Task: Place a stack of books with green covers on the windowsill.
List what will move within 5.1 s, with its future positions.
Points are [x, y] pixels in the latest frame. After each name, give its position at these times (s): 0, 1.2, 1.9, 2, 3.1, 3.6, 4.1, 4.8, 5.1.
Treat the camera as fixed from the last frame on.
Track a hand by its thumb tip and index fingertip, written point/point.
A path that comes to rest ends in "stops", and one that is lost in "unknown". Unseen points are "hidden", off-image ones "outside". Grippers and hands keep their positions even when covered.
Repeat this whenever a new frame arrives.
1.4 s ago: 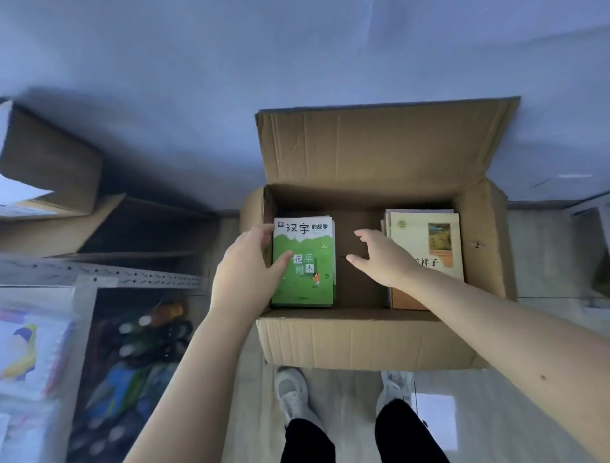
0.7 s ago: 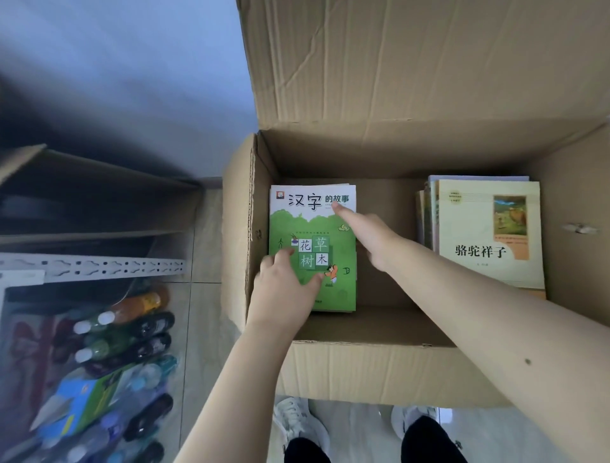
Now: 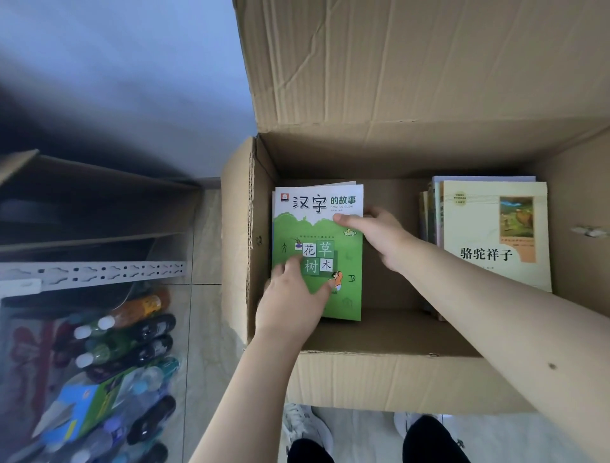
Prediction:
stack of books with green cover: [317, 252] [352, 245] [378, 226] [382, 220] hidden hidden hidden hidden hidden
left hand: [332, 277]/[300, 250] [331, 273]/[316, 271] [359, 261]/[344, 259] [361, 258]/[347, 257] unknown
right hand: [329, 217]/[344, 212] [369, 214]/[368, 202] [401, 187]/[389, 180] [407, 181]/[393, 174] unknown

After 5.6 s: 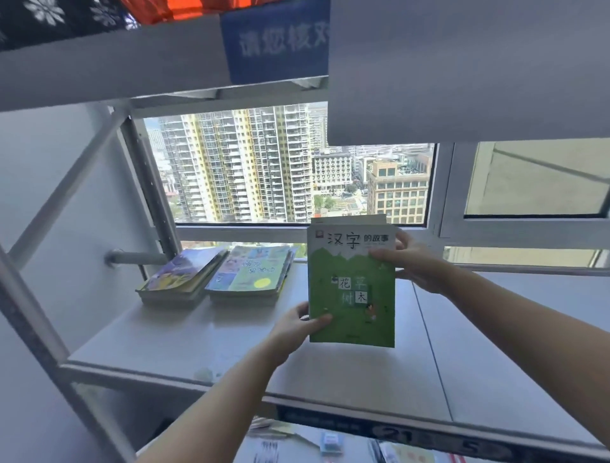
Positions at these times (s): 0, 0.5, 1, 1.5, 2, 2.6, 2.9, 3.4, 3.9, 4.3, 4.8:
stack of books with green cover: [352, 284] [338, 264] [342, 272] [336, 262] [336, 270] [335, 271] [334, 270] [326, 270] [326, 270] [326, 270] hidden
left hand: [331, 318]/[329, 308] [321, 299]/[317, 284] [315, 303]/[316, 289] [316, 278]/[313, 290] [311, 270]/[301, 281] [311, 268]/[299, 279] [313, 257]/[298, 268] [307, 263]/[287, 248] [333, 326]/[318, 297] [422, 408]/[409, 364] outside
right hand: [368, 256]/[370, 231] [351, 246]/[362, 215] [365, 259]/[361, 239] [351, 237]/[353, 244] [348, 253]/[354, 265] [345, 255]/[356, 267] [340, 242]/[363, 249] [352, 256]/[366, 238] [391, 332]/[409, 298] [503, 462]/[541, 416] unknown

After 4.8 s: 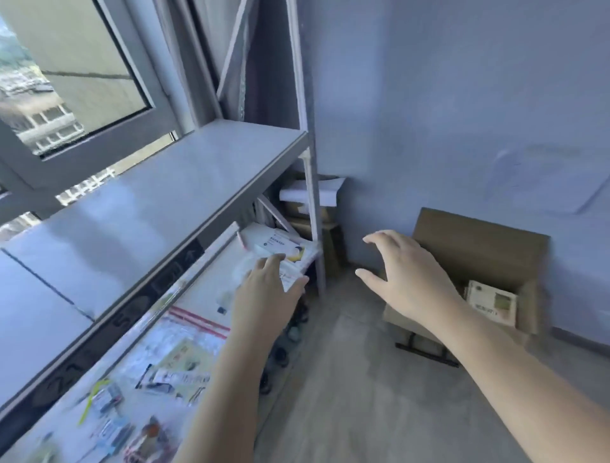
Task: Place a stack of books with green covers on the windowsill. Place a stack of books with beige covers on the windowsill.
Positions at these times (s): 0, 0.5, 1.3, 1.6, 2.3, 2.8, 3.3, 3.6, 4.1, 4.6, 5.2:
stack of books with beige and orange cover: [491, 305] [491, 305] [491, 305] [491, 305] [494, 305] [492, 309] [489, 308] [480, 306] [475, 305] [472, 304] [473, 292]
left hand: [305, 272]/[284, 251] [485, 261]/[461, 243] [487, 245]/[476, 239] [482, 264]/[471, 261] [484, 309]/[464, 313] [480, 313]/[461, 322] [477, 310]/[459, 318] [467, 306]/[455, 312] [462, 302]/[446, 309] [457, 305]/[445, 309] [458, 292]/[448, 296]
right hand: [357, 268]/[367, 240] [530, 279]/[541, 258] [534, 253]/[549, 245] [520, 269]/[532, 263] [496, 294]/[506, 290] [494, 296]/[507, 294] [492, 300]/[510, 299] [490, 303]/[506, 306] [495, 293]/[493, 299] [487, 294]/[488, 300] [489, 283]/[492, 286]

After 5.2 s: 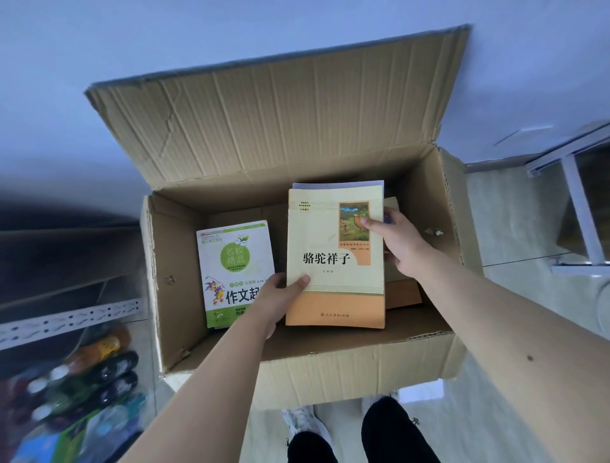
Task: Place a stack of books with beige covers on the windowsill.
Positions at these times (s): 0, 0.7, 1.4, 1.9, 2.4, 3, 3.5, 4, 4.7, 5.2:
stack of books with beige and orange cover: [336, 255] [315, 264] hidden hidden hidden hidden hidden hidden hidden hidden
left hand: [308, 275]/[296, 277] [271, 298]/[259, 289] unknown
right hand: [359, 221]/[365, 213] [342, 216]/[358, 195] unknown

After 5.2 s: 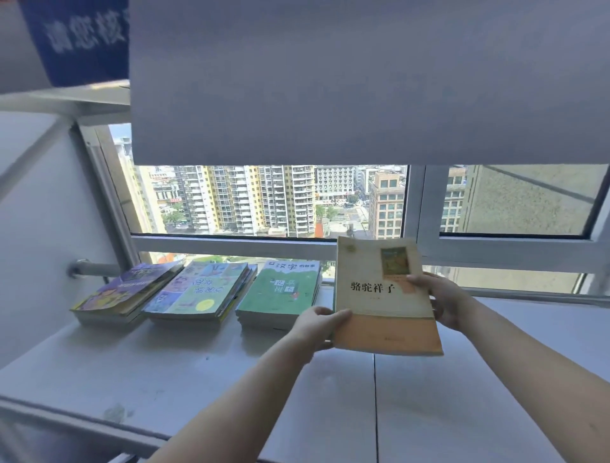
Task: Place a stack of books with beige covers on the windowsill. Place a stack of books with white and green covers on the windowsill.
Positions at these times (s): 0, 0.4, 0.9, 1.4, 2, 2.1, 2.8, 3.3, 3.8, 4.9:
stack of books with beige and orange cover: [384, 296] [387, 305] [372, 304] [359, 303] [359, 303] [359, 303] hidden hidden hidden hidden
left hand: [350, 312]/[338, 316] [355, 307]/[340, 323] [361, 310]/[334, 311] [339, 308]/[317, 294] [367, 352]/[356, 318] [380, 378]/[368, 340] outside unknown
right hand: [406, 279]/[403, 278] [404, 295]/[405, 305] [390, 293]/[395, 302] [377, 273]/[408, 280] [430, 345]/[463, 326] [453, 378]/[483, 358] unknown

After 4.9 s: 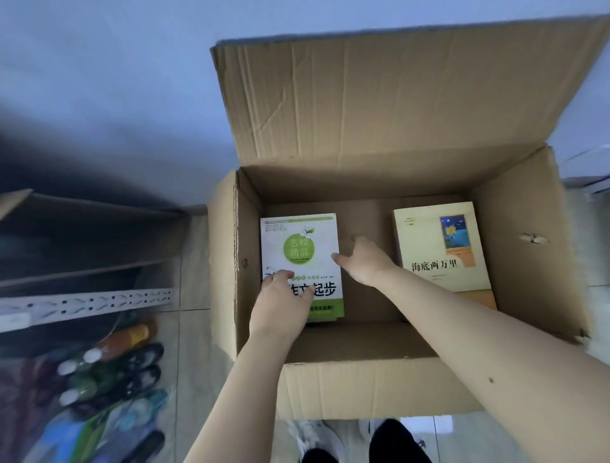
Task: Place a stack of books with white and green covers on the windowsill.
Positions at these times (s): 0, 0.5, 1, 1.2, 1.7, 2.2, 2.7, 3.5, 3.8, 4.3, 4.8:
stack of books with white and green cover: [301, 267] [302, 266] [301, 266] [300, 265] [305, 264] [321, 261] [330, 256] [403, 215] hidden hidden hidden
left hand: [309, 282]/[290, 269] [308, 287]/[291, 277] [303, 289]/[268, 275] [303, 290]/[268, 275] [303, 286]/[269, 274] [304, 278]/[289, 283] [303, 282]/[298, 288] [339, 272]/[322, 272] unknown
right hand: [332, 252]/[355, 237] [306, 241]/[318, 253] [313, 249]/[319, 259] [318, 251]/[327, 254] [323, 250]/[333, 250] [337, 249]/[342, 247] [349, 245]/[350, 237] [442, 185]/[445, 156] unknown

